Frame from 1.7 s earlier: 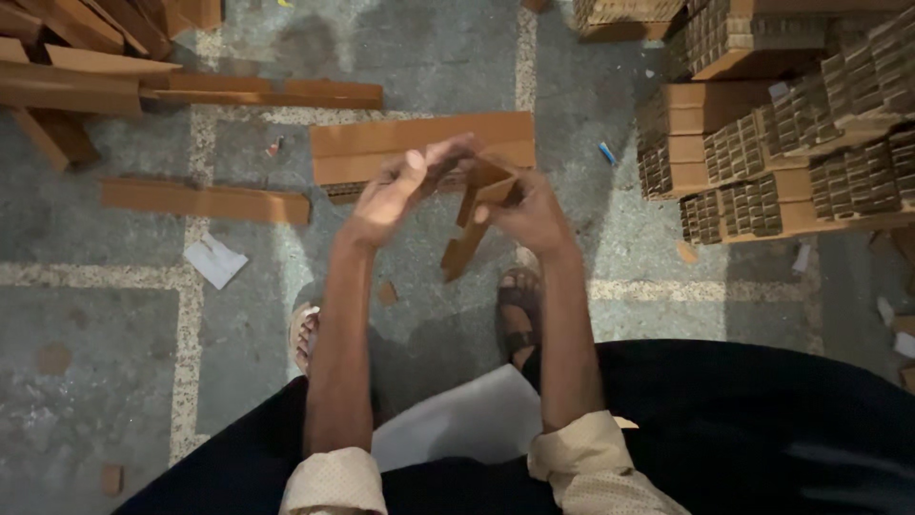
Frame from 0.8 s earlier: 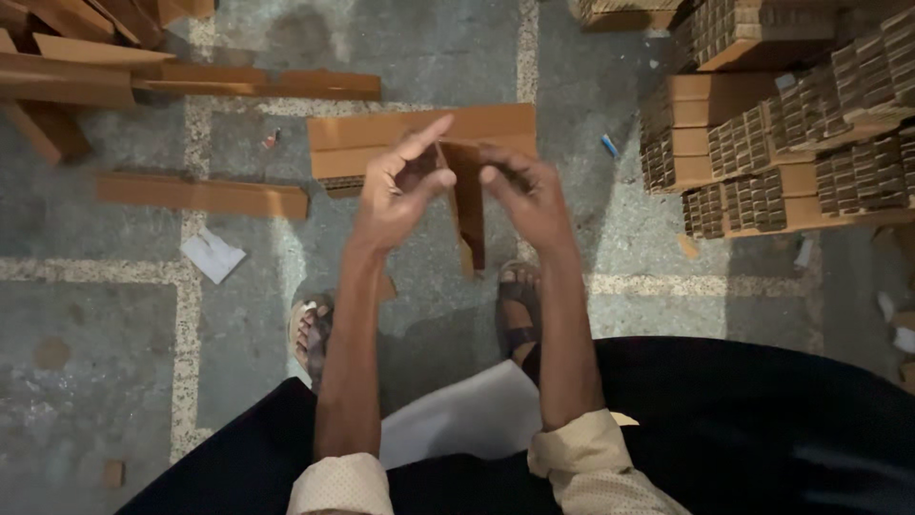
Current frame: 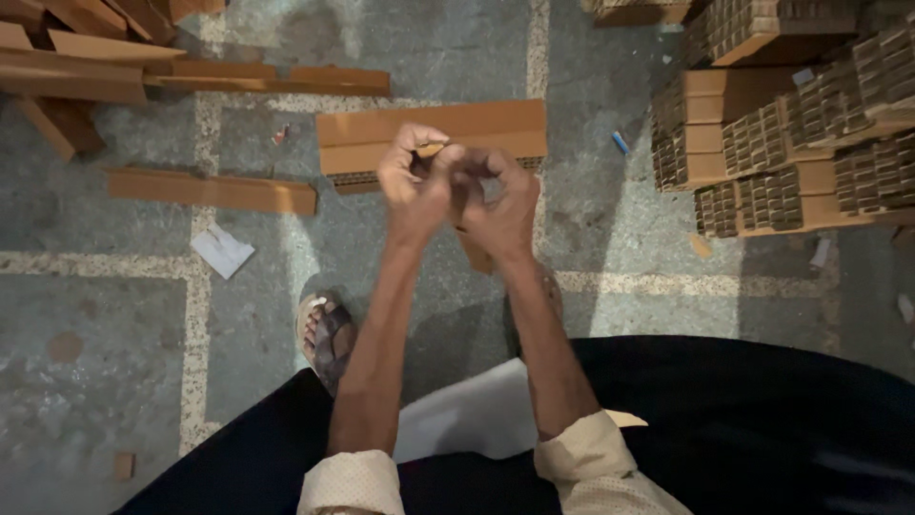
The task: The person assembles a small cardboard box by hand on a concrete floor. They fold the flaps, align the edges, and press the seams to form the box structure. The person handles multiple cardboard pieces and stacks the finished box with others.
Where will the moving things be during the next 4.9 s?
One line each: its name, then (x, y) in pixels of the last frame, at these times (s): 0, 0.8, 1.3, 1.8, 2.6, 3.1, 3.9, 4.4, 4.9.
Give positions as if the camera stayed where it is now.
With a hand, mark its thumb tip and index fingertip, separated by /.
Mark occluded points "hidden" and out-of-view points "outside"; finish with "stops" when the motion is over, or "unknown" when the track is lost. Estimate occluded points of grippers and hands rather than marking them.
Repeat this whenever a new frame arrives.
folded brown cardboard strip: (457, 200) (445, 183) (417, 149) (365, 140) (338, 117) (336, 95) (288, 101) (240, 118) (314, 135)
left hand: (455, 146)/(445, 143) (445, 151)/(434, 130) (423, 148)/(424, 136) (356, 123)/(361, 106) (351, 113)/(353, 114) (404, 169)/(425, 130) (355, 124)/(362, 123) (295, 124)/(305, 124) (369, 157)/(354, 132)
right hand: (462, 174)/(462, 154) (454, 189)/(462, 179) (455, 183)/(470, 137) (466, 166)/(486, 136) (416, 241)/(442, 154) (430, 209)/(433, 168) (447, 203)/(450, 179) (426, 200)/(429, 171) (463, 217)/(464, 177)

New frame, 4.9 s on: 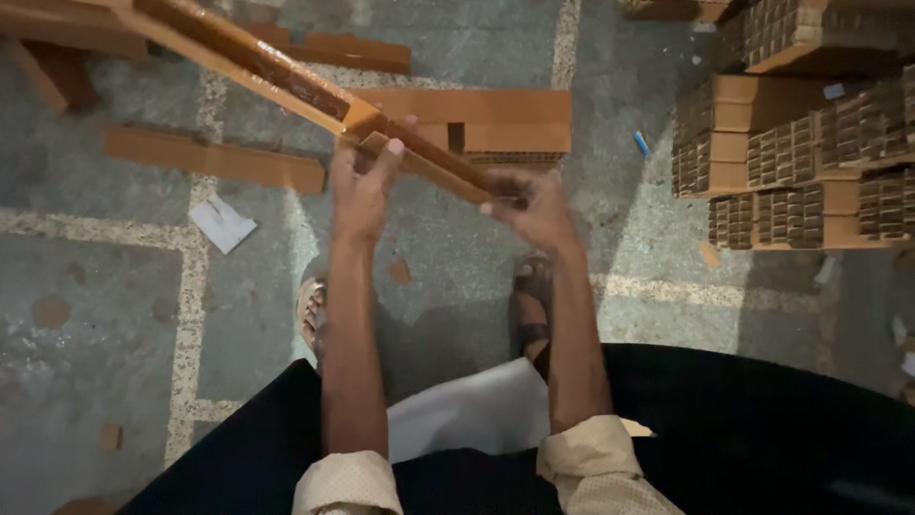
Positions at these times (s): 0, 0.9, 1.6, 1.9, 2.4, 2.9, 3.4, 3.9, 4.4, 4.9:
folded brown cardboard strip: (336, 114) (451, 148) (449, 147) (452, 149) (450, 144) (456, 145) (455, 145) (446, 141) (448, 149) (439, 155)
left hand: (395, 143)/(380, 114) (420, 170)/(441, 115) (424, 167)/(443, 112) (445, 163)/(444, 98) (485, 172)/(452, 85) (490, 164)/(450, 90) (485, 134)/(444, 87) (486, 126)/(450, 87) (481, 127)/(450, 96) (465, 131)/(450, 105)
right hand: (482, 212)/(486, 171) (596, 148)/(612, 140) (570, 132)/(583, 124) (565, 102)/(573, 106) (570, 101)/(567, 110) (573, 107)/(566, 119) (581, 105)/(565, 111) (578, 97)/(572, 86) (601, 108)/(563, 110) (561, 127)/(568, 125)

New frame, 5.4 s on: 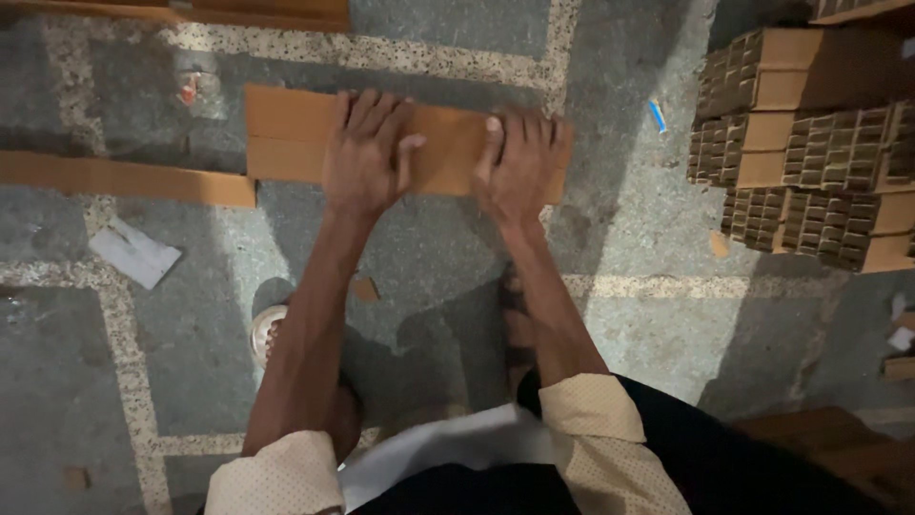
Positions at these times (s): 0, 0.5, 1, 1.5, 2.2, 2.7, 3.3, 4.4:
left hand: (417, 133)/(408, 103) (413, 126)/(413, 109) (414, 124)/(413, 107) (416, 130)/(410, 106) (412, 122)/(411, 103) (413, 125)/(412, 110) (421, 115)/(406, 100) (418, 117)/(409, 108)
right hand: (497, 122)/(497, 111) (443, 125)/(456, 111) (416, 114)/(423, 104) (502, 106)/(515, 114) (430, 97)/(440, 110) (427, 104)/(440, 112) (498, 89)/(511, 114) (586, 94)/(583, 95)

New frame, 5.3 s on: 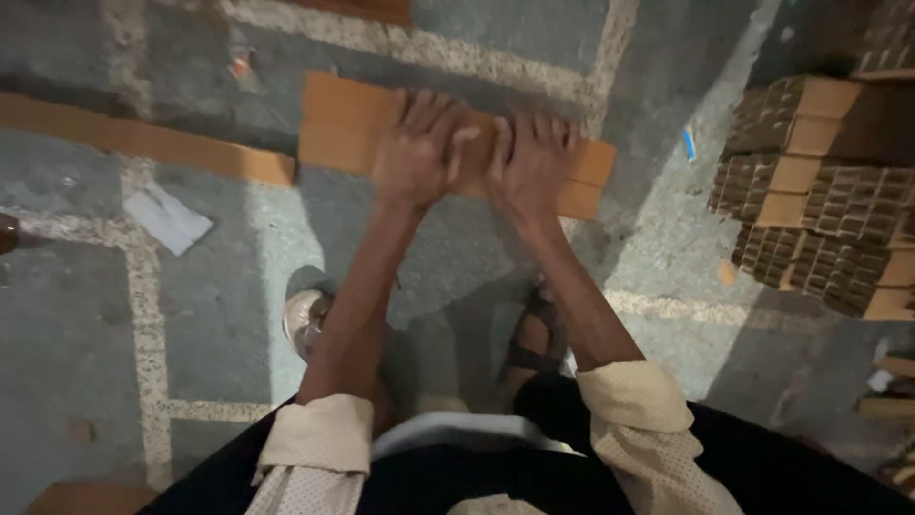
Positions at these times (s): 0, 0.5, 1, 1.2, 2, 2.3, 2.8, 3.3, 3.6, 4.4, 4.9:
folded brown cardboard strip: (450, 173) (451, 174) (456, 166) (443, 165) (422, 164) (431, 165) (442, 169) (448, 176) (450, 179) (460, 173) (446, 175)
stack of folded cardboard strips: (456, 142) (456, 146) (458, 136) (445, 138) (425, 137) (436, 139) (446, 143) (454, 147) (455, 151) (465, 144) (449, 147)
left hand: (468, 131)/(457, 109) (472, 122)/(461, 114) (468, 113)/(451, 99) (408, 94)/(387, 68) (302, 60)/(295, 51) (280, 58)/(285, 61) (270, 81)/(263, 70) (419, 84)/(408, 62) (431, 88)/(420, 94) (400, 78)/(384, 83) (288, 63)/(295, 82)
right hand: (504, 124)/(510, 112) (480, 121)/(486, 122) (488, 111)/(495, 116) (486, 116)/(494, 121) (488, 114)/(496, 126) (484, 117)/(496, 124) (485, 113)/(494, 126) (481, 112)/(492, 120) (485, 115)/(491, 119) (561, 113)/(564, 155) (591, 125)/(590, 141)

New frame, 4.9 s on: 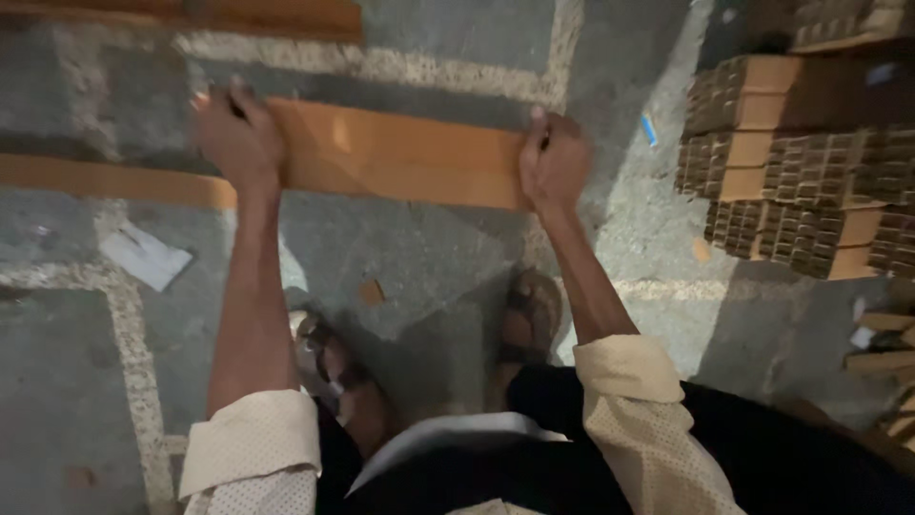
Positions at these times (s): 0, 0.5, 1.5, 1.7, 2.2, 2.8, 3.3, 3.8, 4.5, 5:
folded brown cardboard strip: (407, 175) (430, 216) (426, 212) (432, 208) (434, 208) (436, 220) (441, 211) (431, 208) stops
stack of folded cardboard strips: (407, 147) (427, 190) (424, 187) (430, 182) (431, 182) (433, 195) (439, 185) (428, 181) stops
left hand: (236, 81)/(247, 99) (258, 170)/(258, 166) (392, 164)/(383, 149) (376, 151)/(354, 122) (360, 148)/(341, 119) (300, 153)/(275, 133) (286, 149)/(266, 130) (277, 151)/(260, 135) (251, 171)/(253, 165) (253, 177)/(247, 164)
right hand: (542, 111)/(545, 127) (597, 100)/(565, 126) (436, 137)/(449, 137) (401, 155)/(407, 139) (393, 150)/(401, 140) (436, 145)/(448, 144) (513, 130)/(522, 124) (561, 125)/(582, 96) (602, 125)/(574, 140) (596, 128)/(563, 145)

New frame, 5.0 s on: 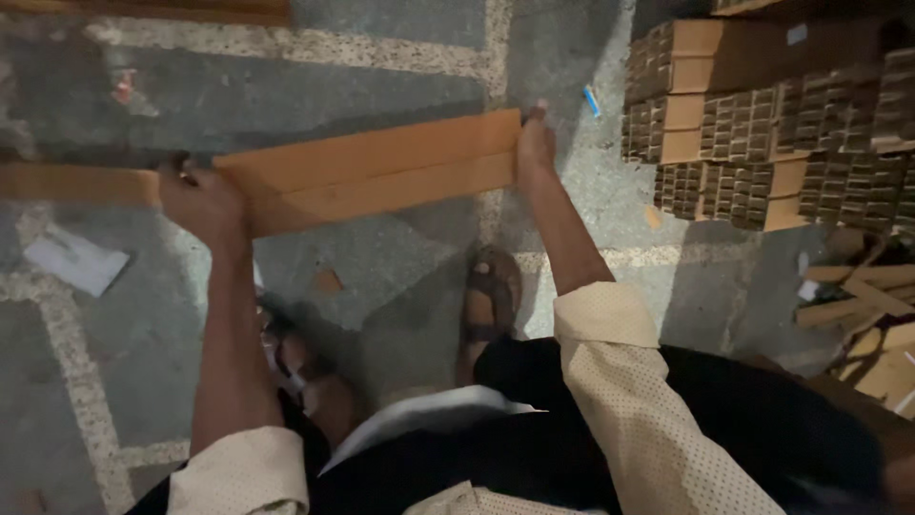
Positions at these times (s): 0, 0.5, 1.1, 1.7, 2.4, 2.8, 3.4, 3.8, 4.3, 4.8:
left hand: (188, 162)/(180, 148) (193, 161)/(202, 157) (200, 154)/(205, 152) (191, 160)/(195, 156) (367, 115)/(353, 88) (247, 141)/(225, 122) (167, 136)/(152, 111) (173, 131)/(160, 105) (388, 183)/(343, 123) (381, 215)/(340, 122)
right hand: (543, 100)/(514, 120) (549, 109)/(531, 124) (331, 124)/(336, 76) (359, 121)/(366, 84) (434, 81)/(448, 91) (444, 92)/(464, 104) (263, 120)/(289, 126) (304, 123)/(312, 93) (450, 101)/(458, 98) (399, 197)/(403, 111)

